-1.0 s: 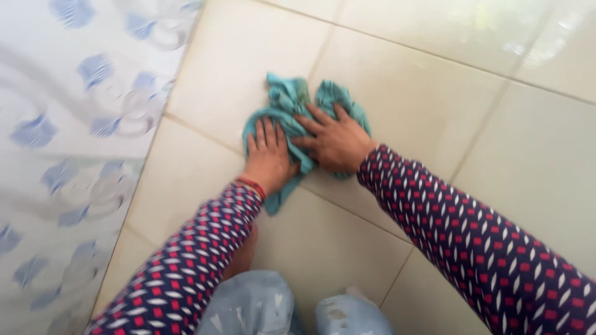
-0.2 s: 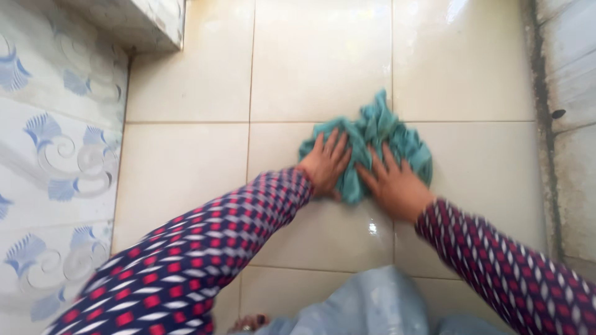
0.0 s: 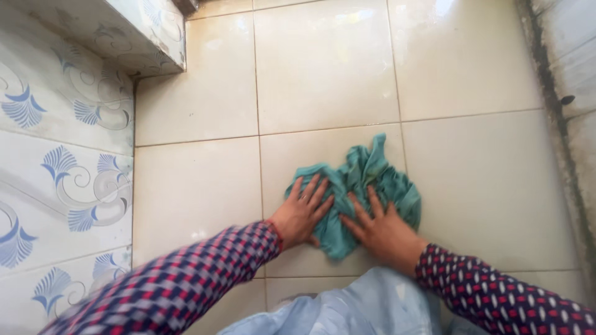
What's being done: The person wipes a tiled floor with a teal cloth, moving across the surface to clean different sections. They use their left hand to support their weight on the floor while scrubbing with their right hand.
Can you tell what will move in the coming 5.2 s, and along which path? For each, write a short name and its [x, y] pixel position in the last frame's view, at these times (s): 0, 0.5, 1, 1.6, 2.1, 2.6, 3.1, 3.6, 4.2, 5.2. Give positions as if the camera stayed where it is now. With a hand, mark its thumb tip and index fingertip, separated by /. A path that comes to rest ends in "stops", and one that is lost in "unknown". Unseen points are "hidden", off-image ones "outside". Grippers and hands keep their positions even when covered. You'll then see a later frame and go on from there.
teal cloth: [354, 194] [230, 186] [239, 164] [250, 230] [197, 196] [223, 143] [320, 96] [342, 138] [365, 55] outside
left hand: [319, 244]/[331, 193] [216, 238]/[196, 186] [241, 194]/[224, 151] [235, 279]/[225, 232] [208, 242]/[177, 204] [238, 183]/[205, 148] [316, 142]/[312, 92] [332, 197]/[324, 148] [279, 115]/[247, 83] [303, 32]/[283, 7]
right hand: [360, 235]/[340, 211] [239, 251]/[202, 202] [241, 213]/[237, 163] [233, 288]/[238, 237] [208, 251]/[188, 204] [243, 179]/[223, 141] [348, 132]/[330, 91] [340, 200]/[329, 157] [329, 87]/[328, 52] [418, 1]/outside

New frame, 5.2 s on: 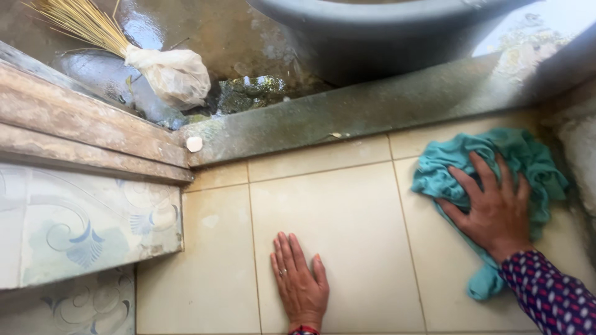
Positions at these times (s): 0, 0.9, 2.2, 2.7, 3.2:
teal cloth: [489, 186] [333, 167] [490, 247] [495, 223] [481, 291]
left hand: [315, 256]/[288, 234] [312, 248]/[286, 227] [309, 243]/[285, 219] [308, 223]/[282, 200] unknown
right hand: [441, 204]/[453, 169] [301, 208]/[287, 182] [441, 268]/[452, 245] [447, 241]/[455, 217] [433, 306]/[432, 281]

